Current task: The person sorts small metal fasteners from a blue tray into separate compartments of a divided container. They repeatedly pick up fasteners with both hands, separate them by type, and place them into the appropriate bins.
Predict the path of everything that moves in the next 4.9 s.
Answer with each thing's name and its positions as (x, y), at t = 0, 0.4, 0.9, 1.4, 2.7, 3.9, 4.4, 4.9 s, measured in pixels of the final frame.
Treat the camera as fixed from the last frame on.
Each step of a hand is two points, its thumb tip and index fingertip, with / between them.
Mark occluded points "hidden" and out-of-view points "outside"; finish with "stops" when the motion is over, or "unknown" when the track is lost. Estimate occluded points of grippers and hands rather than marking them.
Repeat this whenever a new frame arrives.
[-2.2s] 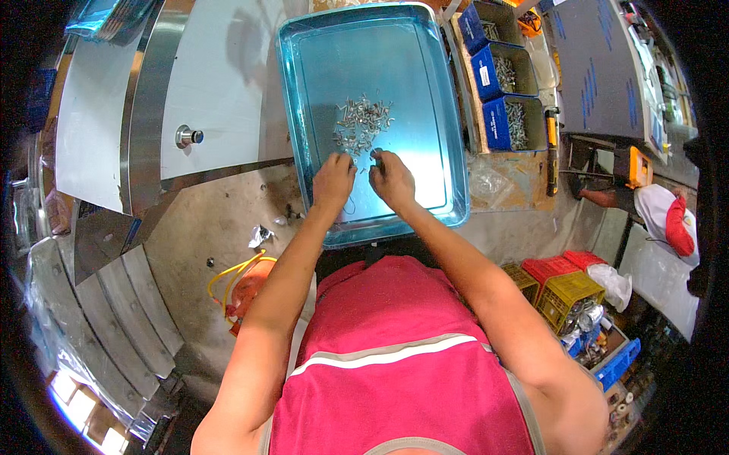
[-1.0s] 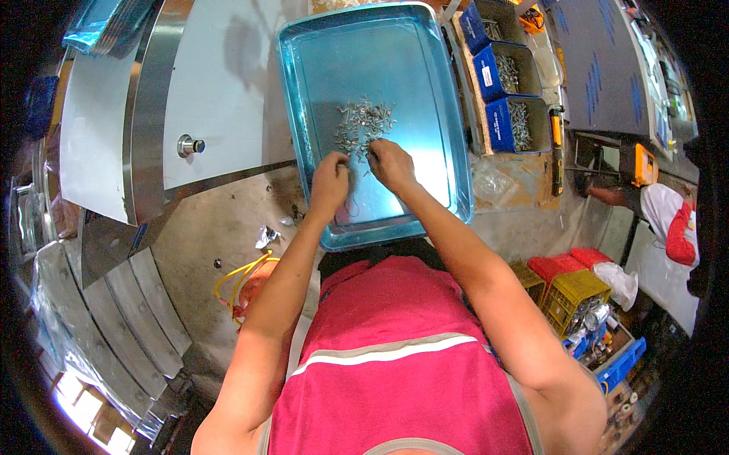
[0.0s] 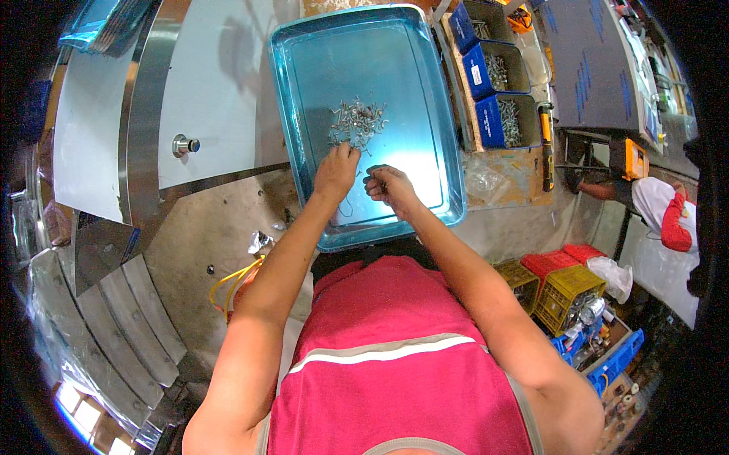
pile of small metal fasteners: (357, 122) (357, 122) (357, 122) (357, 122) (357, 122) (357, 122) (357, 122) (348, 134)
handful of small metal fasteners: (375, 184) (373, 188) (382, 197) (377, 174) outside (535, 117) hidden hidden
left hand: (353, 160)/(353, 153) (351, 164)/(350, 161) (378, 198)/(380, 187) (350, 165)/(345, 161) (371, 149)/(368, 143) (371, 132)/(368, 126) (321, 131)/(316, 125) (333, 124)/(329, 119)
right hand: (375, 171)/(369, 172) (373, 176)/(368, 177) (379, 173)/(368, 176) (367, 178)/(369, 171) outside (562, 113)/(538, 95) (517, 118)/(520, 108) (363, 126)/(352, 111)

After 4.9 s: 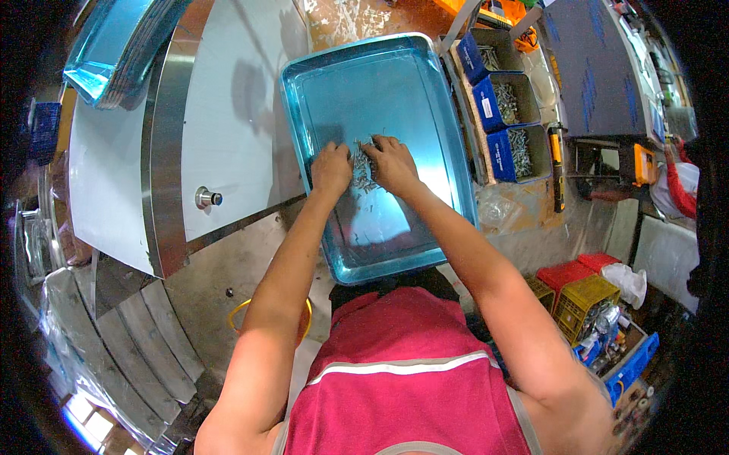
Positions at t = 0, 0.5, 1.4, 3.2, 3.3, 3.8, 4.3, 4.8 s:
few long metal screws: hidden hidden hidden (501, 99) (501, 99) (490, 52) hidden hidden
few short metal bolts: hidden (400, 187) (414, 205) (437, 205) (438, 206) (445, 203) (458, 191) (508, 173)
left hand: (348, 160)/(343, 155) (347, 173)/(341, 165) (355, 164)/(348, 156) (502, 84)/(502, 88) (501, 84)/(502, 89) (497, 50)/(489, 44) (471, 148)/(464, 141) (366, 171)/(363, 170)
right hand: (378, 161)/(366, 147) (400, 188)/(399, 182) (427, 196)/(407, 190) (446, 191)/(427, 191) (447, 193)/(428, 192) (459, 192)/(437, 187) (483, 183)/(454, 173) (510, 178)/(500, 166)

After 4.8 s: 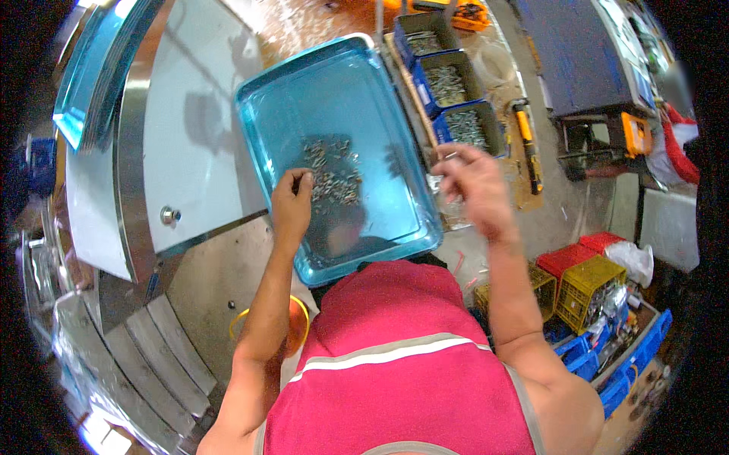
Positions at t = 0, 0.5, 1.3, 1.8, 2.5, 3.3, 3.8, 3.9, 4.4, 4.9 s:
few short metal bolts: (448, 158) (398, 176) (374, 193) (388, 198) (367, 203) (462, 129) (495, 165) (501, 174) outside hidden
few small metal screws: hidden hidden hidden hidden (335, 203) (349, 180) (411, 117) (420, 111) (399, 109) (351, 118)
left hand: (310, 176)/(310, 175) (331, 213)/(325, 207) (333, 204)/(333, 199) (324, 201)/(326, 200) (339, 201)/(335, 199) (353, 177)/(352, 184) (406, 114)/(412, 119) (416, 105)/(420, 110) (380, 78)/(412, 90) (339, 104)/(363, 95)
right hand: (449, 163)/(439, 152) (397, 179)/(396, 164) (379, 184)/(372, 185) (380, 189)/(378, 191) (362, 210)/(367, 205) (443, 124)/(454, 118) (493, 163)/(490, 158) (497, 173)/(496, 166) outside (472, 20)/(475, 11)

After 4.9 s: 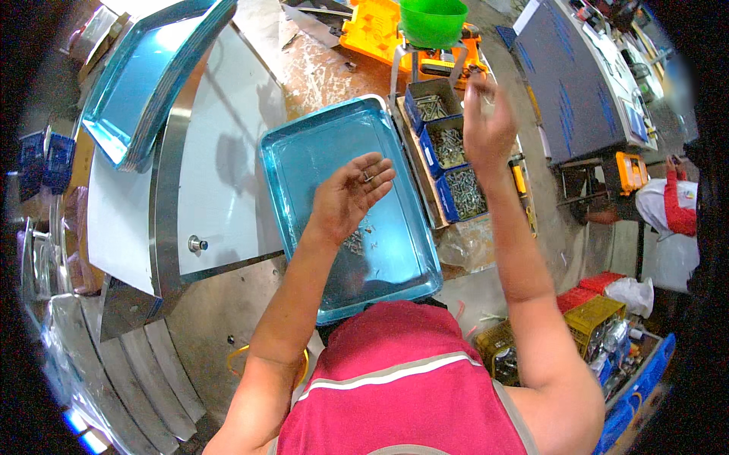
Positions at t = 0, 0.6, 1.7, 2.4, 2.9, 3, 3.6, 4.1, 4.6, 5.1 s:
few small metal screws: (367, 177) (407, 165) hidden hidden hidden hidden hidden hidden hidden hidden
left hand: (357, 165)/(377, 157) (412, 159)/(418, 149) (348, 241)/(344, 233) (352, 241)/(349, 237) (359, 238)/(357, 231) (344, 228)/(342, 222) (358, 223)/(357, 217) (355, 240)/(354, 236) (349, 241)/(349, 236) (356, 254)/(354, 247)
right hand: (470, 93)/(474, 84) (425, 266)/(425, 259) (372, 232)/(372, 227) (384, 229)/(378, 226) (383, 235)/(375, 236) (399, 228)/(391, 228) (451, 131)/(450, 122) (384, 249)/(383, 240) (384, 242)/(382, 239) (377, 244)/(377, 243)

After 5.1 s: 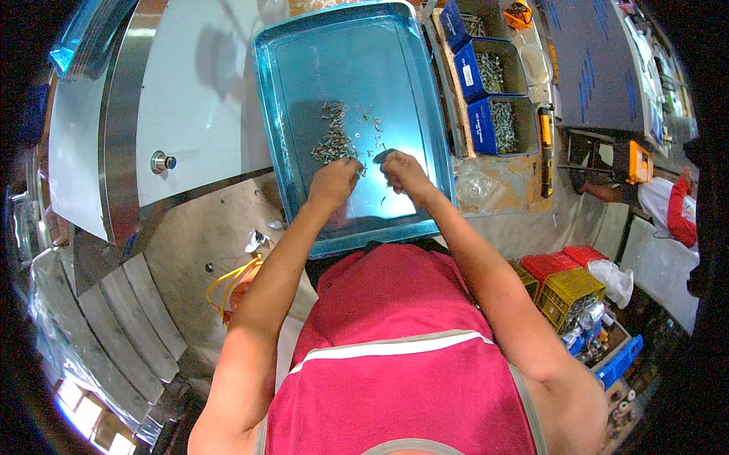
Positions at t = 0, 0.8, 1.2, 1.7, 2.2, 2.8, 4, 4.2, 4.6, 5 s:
bunch of dark metal screws: hidden hidden hidden (336, 169) (329, 170) (320, 171) (342, 164) (334, 172) (322, 173) (327, 152)
bunch of small metal bolts: hidden hidden hidden hidden hidden (386, 167) (364, 156) (381, 158) (365, 143) (363, 143)
left hand: (358, 177)/(356, 169) (343, 175)/(342, 168) (351, 172)/(351, 166) (336, 169)/(340, 168) (354, 160)/(351, 156) (332, 169)/(329, 170) (350, 166)/(340, 163) (343, 170)/(339, 170) (314, 158)/(332, 165) (324, 143)/(332, 149)
right hand: (385, 168)/(384, 166) (384, 146)/(387, 142) (481, 77)/(489, 78) (384, 158)/(385, 149) (368, 171)/(365, 166) (381, 161)/(380, 164) (364, 159)/(364, 154) (378, 142)/(373, 147) (355, 144)/(355, 141) (360, 141)/(362, 145)

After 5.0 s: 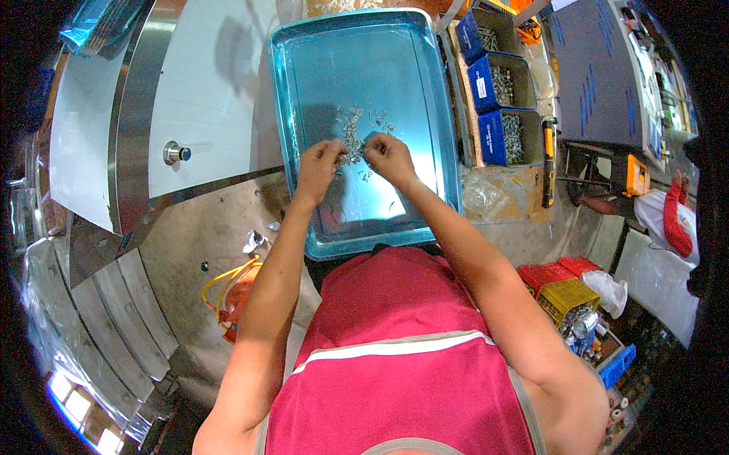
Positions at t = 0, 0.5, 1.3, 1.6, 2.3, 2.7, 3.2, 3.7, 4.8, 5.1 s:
bunch of dark metal screws: (339, 155) (355, 154) (342, 158) (334, 161) (319, 167) (329, 156) (337, 158) (338, 157) (345, 173) (352, 164)
bunch of small metal bolts: (374, 148) (370, 152) (402, 161) (380, 151) (374, 166) (390, 155) (368, 142) (395, 147) (383, 143) (381, 135)
left hand: (337, 146)/(344, 152) (359, 160)/(353, 152) (350, 156)/(343, 156) (354, 160)/(346, 155) (315, 151)/(321, 154) (341, 156)/(333, 153) (342, 163)/(334, 157) (344, 164)/(334, 154) (352, 177)/(347, 167) (353, 173)/(347, 167)
right hand: (370, 146)/(372, 150) (367, 156)/(369, 150) (402, 149)/(395, 161) (370, 153)/(374, 154) (373, 168)/(373, 163) (383, 142)/(379, 151) (366, 147)/(365, 140) (397, 133)/(384, 138) (378, 143)/(382, 146) (372, 141)/(381, 139)

